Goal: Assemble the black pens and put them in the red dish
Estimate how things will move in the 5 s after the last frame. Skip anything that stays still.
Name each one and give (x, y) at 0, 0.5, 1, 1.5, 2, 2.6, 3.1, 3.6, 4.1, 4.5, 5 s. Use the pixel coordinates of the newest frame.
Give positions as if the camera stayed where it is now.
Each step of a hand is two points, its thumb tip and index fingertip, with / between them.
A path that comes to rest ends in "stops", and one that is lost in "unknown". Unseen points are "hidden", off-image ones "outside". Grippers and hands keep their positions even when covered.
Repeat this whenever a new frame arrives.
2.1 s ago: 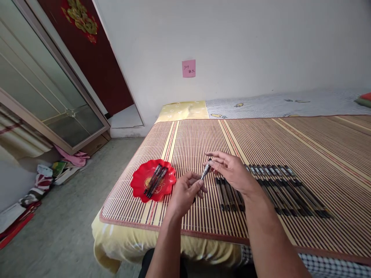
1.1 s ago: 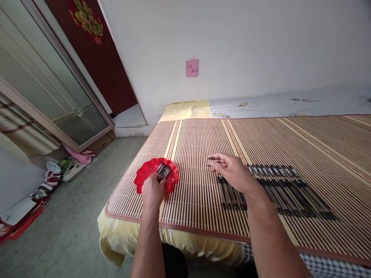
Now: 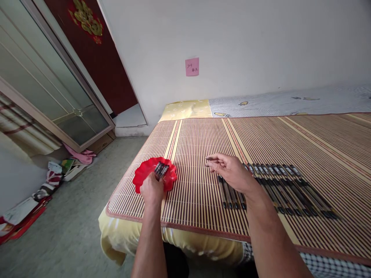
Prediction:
right hand: (207, 163)/(202, 159) (208, 162)/(205, 159) (210, 161)/(206, 159) (200, 172)/(196, 172) (182, 193)/(180, 195) (178, 197)/(174, 190) (178, 199)/(174, 192) (178, 198)/(175, 194) (175, 197)/(171, 190) stops

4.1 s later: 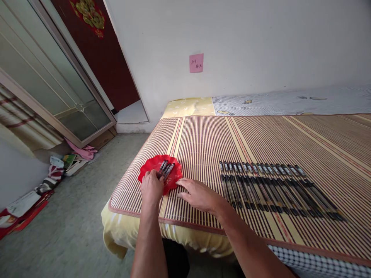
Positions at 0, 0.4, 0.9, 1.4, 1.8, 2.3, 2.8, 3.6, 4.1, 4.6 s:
left hand: (161, 177)/(159, 176) (161, 178)/(160, 177) (161, 178)/(159, 176) (164, 176)/(163, 174) (164, 178)/(161, 178) (163, 178)/(160, 179) (167, 165)/(166, 167) (227, 196)/(228, 184) (224, 195)/(224, 185) (215, 193)/(218, 187)
right hand: (178, 194)/(174, 187) (178, 194)/(173, 184) (179, 193)/(175, 185) (180, 192)/(176, 188) (180, 194)/(177, 190) (181, 194)/(179, 191) (199, 179)/(198, 187) (232, 165)/(231, 169) (231, 164)/(230, 168) (227, 166)/(229, 172)

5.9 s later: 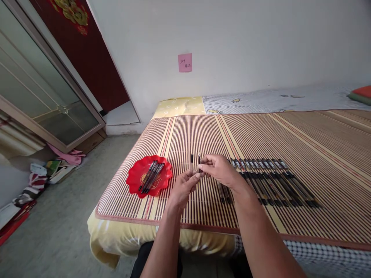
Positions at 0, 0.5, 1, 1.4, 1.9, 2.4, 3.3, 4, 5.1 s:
black pen barrel: (191, 171) (192, 174) (193, 172) (193, 174) (193, 175) (191, 175) (200, 176) (200, 177) (203, 178)
pen refill with tip: (200, 168) (205, 165) (207, 166) (223, 145) (224, 148) (221, 152) (206, 163) hidden hidden
left hand: (203, 173)/(200, 177) (205, 177)/(201, 180) (196, 169)/(202, 176) (196, 170)/(204, 175) (199, 173)/(204, 175) (199, 175)/(202, 174) (203, 172)/(212, 180) (204, 175)/(212, 182) (209, 180)/(211, 181)
right hand: (198, 166)/(201, 167) (207, 152)/(203, 152) (210, 151)/(208, 154) (241, 135)/(235, 138) (240, 135)/(235, 137) (234, 139)/(228, 139) (209, 153)/(202, 152) (207, 156)/(207, 157) (207, 156)/(207, 158)

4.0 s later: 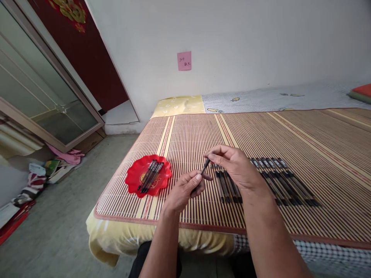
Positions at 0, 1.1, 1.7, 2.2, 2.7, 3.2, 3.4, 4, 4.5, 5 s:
black pen barrel: (199, 176) (202, 177) (203, 179) (204, 182) (204, 182) (204, 181) (202, 179) (189, 173) (189, 173) (192, 175)
clear and black pen cap: hidden hidden hidden hidden hidden hidden hidden (207, 165) (200, 171) (215, 147)
left hand: (203, 174)/(211, 181) (208, 179)/(211, 180) (210, 181)/(211, 180) (208, 180)/(203, 184) (208, 178)/(211, 185) (212, 182)/(203, 184) (209, 180)/(200, 183) (195, 170)/(192, 174) (194, 170)/(191, 169) (198, 174)/(198, 172)
right hand: (206, 156)/(206, 156) (206, 155)/(206, 157) (205, 154)/(206, 158) (203, 156)/(204, 159) (203, 155)/(205, 159) (201, 157)/(203, 161) (204, 153)/(202, 158) (210, 169)/(206, 173) (202, 174)/(200, 173) (211, 147)/(214, 147)

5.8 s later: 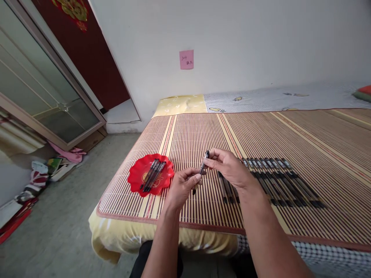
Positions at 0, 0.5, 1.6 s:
black pen barrel: (199, 175) (200, 175) (157, 176)
left hand: (203, 175)/(205, 175) (205, 174)/(202, 174) (155, 174)/(154, 173)

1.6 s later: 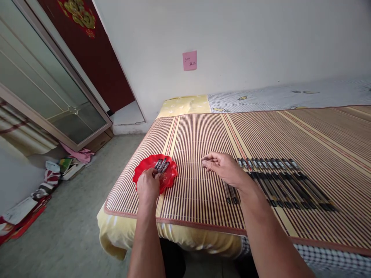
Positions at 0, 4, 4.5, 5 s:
right hand: (202, 162)/(201, 163) (227, 217)/(211, 218) unknown

